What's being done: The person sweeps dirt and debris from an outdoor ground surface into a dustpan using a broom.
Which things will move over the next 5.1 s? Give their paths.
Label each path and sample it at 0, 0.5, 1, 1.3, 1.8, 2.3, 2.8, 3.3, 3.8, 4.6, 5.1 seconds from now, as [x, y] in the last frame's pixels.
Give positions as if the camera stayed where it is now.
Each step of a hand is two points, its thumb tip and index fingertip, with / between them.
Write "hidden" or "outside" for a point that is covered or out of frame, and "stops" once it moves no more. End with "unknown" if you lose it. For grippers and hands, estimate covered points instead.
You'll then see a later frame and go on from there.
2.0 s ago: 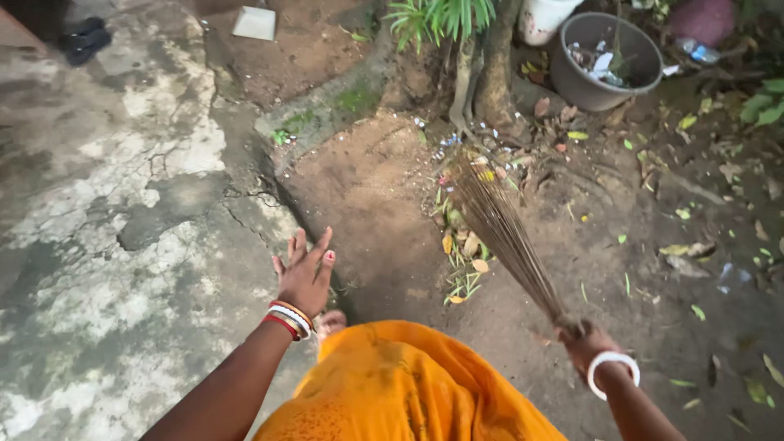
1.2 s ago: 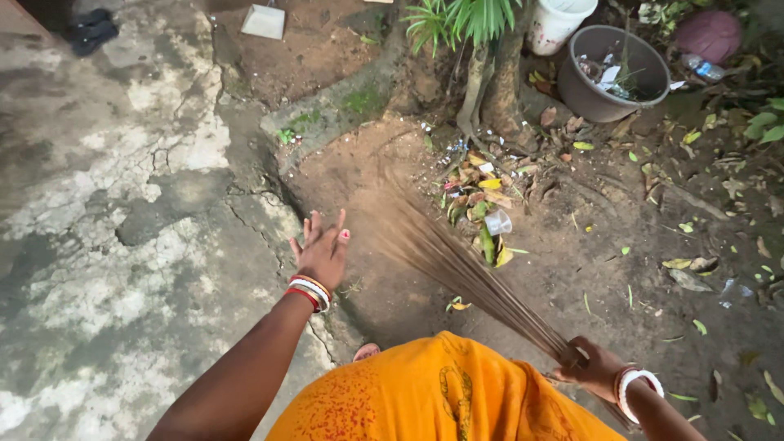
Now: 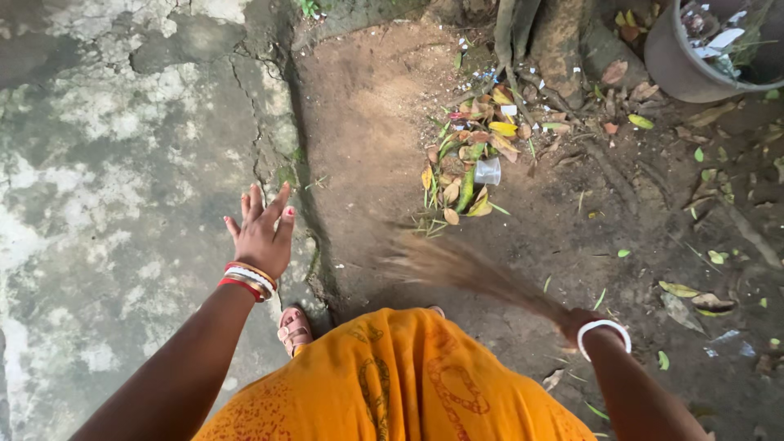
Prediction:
brown stick broom: [490, 279] [562, 219] [568, 240] [531, 238] [485, 221] [332, 128] [244, 48] outside outside outside outside
clear plastic cup: [488, 172] [516, 158] [545, 145] [545, 145] [545, 145] [545, 145] [545, 145] hidden hidden hidden hidden
pile of leaves and litter: [469, 159] [485, 127] [492, 132] [519, 145] [504, 127] [504, 127] [504, 127] hidden hidden hidden hidden
left hand: [290, 212]/[286, 186] [296, 206]/[294, 179] [316, 203]/[314, 173] [319, 198]/[316, 170] [254, 191]/[248, 164] [58, 139]/[27, 105] outside outside outside outside outside
right hand: [554, 327]/[565, 325] [614, 295]/[628, 295] [617, 334]/[630, 343] [569, 317]/[589, 310] [503, 274]/[514, 286] [362, 171]/[361, 191] [277, 71]/[270, 95] outside outside outside outside

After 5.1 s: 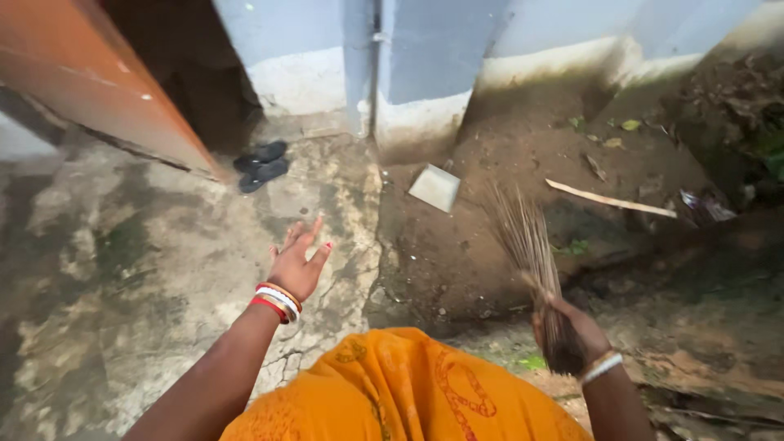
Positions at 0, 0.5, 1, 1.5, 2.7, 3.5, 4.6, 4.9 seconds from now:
brown stick broom: [539, 269] [554, 208] [540, 171] [568, 146] [514, 223] [509, 240] [550, 186] [565, 179]
metal dustpan: [435, 187] [435, 187] [435, 187] [435, 187] [435, 187] [435, 187] [469, 159] [493, 125]
left hand: [329, 248]/[319, 218] [361, 167]/[358, 152] [402, 79]/[406, 76] [439, 85]/[429, 87] [458, 156]/[459, 158] [449, 171]/[447, 171] [456, 142]/[449, 151] [473, 114]/[470, 125]
right hand: [549, 300]/[541, 310] [565, 239]/[554, 246] [534, 201]/[524, 211] [548, 182]/[547, 193] [483, 261]/[494, 272] [473, 278]/[483, 285] [542, 224]/[557, 235] [569, 215]/[586, 226]

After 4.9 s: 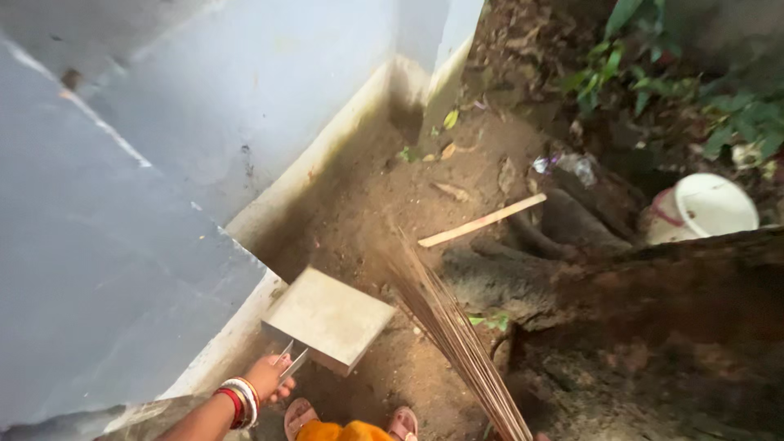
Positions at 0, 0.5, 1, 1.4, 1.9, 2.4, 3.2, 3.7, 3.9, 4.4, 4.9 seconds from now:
brown stick broom: [459, 343] [495, 347] outside outside outside outside outside outside outside outside outside
metal dustpan: [328, 318] [278, 330] [237, 418] outside outside outside outside outside outside outside outside
left hand: [292, 351]/[299, 362] [243, 376]/[254, 387] outside outside outside outside outside outside outside outside outside
right hand: [505, 426]/[526, 408] outside outside outside outside unknown

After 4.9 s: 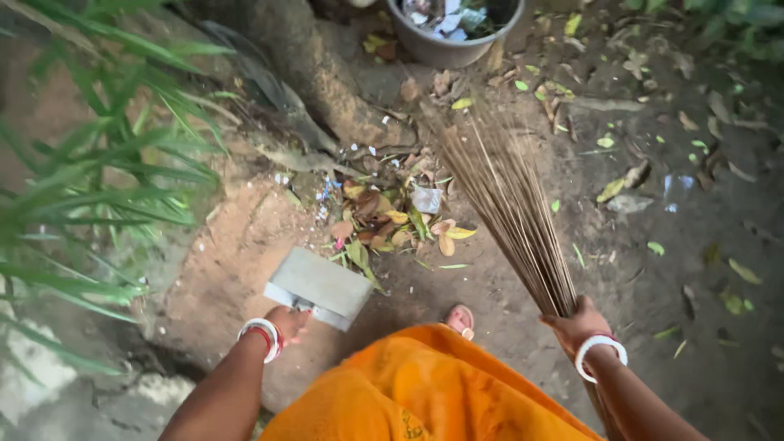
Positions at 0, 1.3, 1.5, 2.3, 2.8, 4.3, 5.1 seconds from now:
brown stick broom: [529, 239] [430, 270] [421, 282] [486, 245] [568, 205] outside outside
metal dustpan: [318, 287] [356, 263] [363, 252] [396, 206] [435, 136] outside outside
clear plastic cup: [425, 200] [401, 221] [384, 226] [431, 122] stops
pile of leaves and litter: [386, 223] [370, 216] [371, 220] [406, 198] [439, 128] [453, 1] [385, 221]
left hand: [314, 312]/[308, 320] [341, 282]/[340, 287] [356, 262]/[354, 261] [385, 231]/[385, 234] [416, 159]/[423, 169] outside outside
right hand: [544, 318]/[576, 306] [468, 335]/[465, 310] [482, 356]/[473, 331] [556, 332]/[545, 298] [659, 302]/[637, 249] outside outside

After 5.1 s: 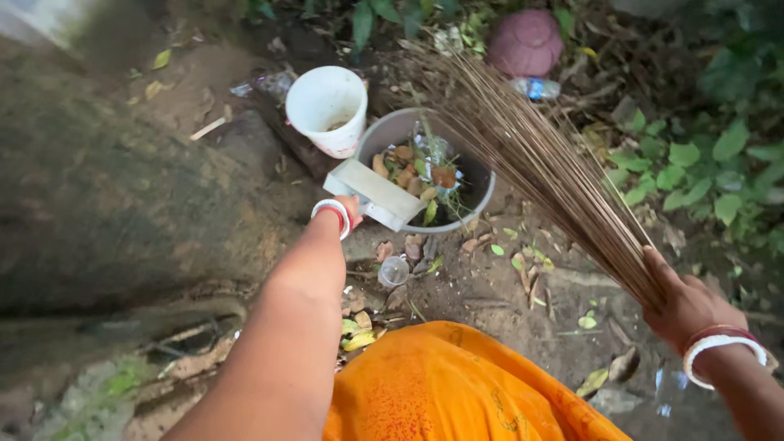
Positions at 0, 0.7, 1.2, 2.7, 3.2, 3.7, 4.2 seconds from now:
brown stick broom: [564, 190] [583, 294] [554, 386] outside [400, 415] [455, 401] [414, 393]
metal dustpan: [374, 194] [372, 358] outside outside outside outside outside
pile of leaves and litter: [360, 331] [360, 331] [360, 331] [360, 331] [360, 331] [360, 331] [355, 423]
left hand: [356, 195]/[359, 205] [354, 382]/[350, 378] outside outside outside outside outside
right hand: [647, 311]/[652, 250] [725, 379]/[699, 307] outside/[669, 393] outside [467, 434]/[448, 416] outside/[514, 431] [488, 429]/[460, 407]

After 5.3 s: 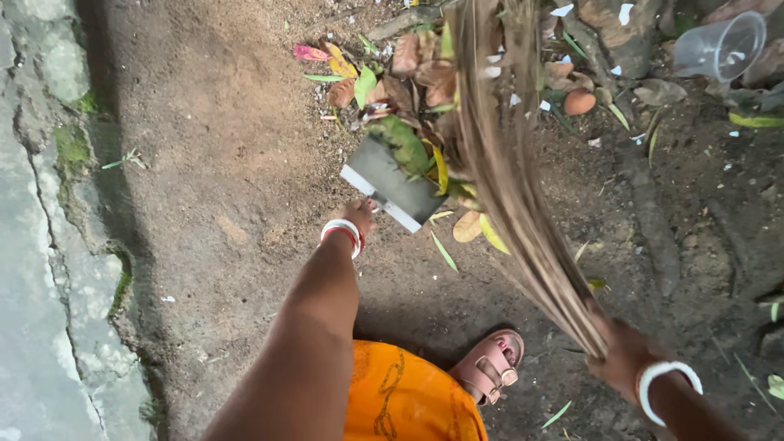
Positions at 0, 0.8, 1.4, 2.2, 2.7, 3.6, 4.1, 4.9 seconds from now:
brown stick broom: [521, 220] [582, 301] hidden hidden hidden hidden hidden outside
metal dustpan: [397, 180] [435, 202] outside outside outside outside outside [95, 169]
pile of leaves and litter: [416, 135] [439, 165] outside outside outside outside stops
left hand: [372, 200]/[374, 197] [411, 209]/[415, 215] outside outside outside outside [776, 112]/[646, 131] [38, 231]/[56, 207]
right hand: [587, 359]/[591, 298] outside unknown

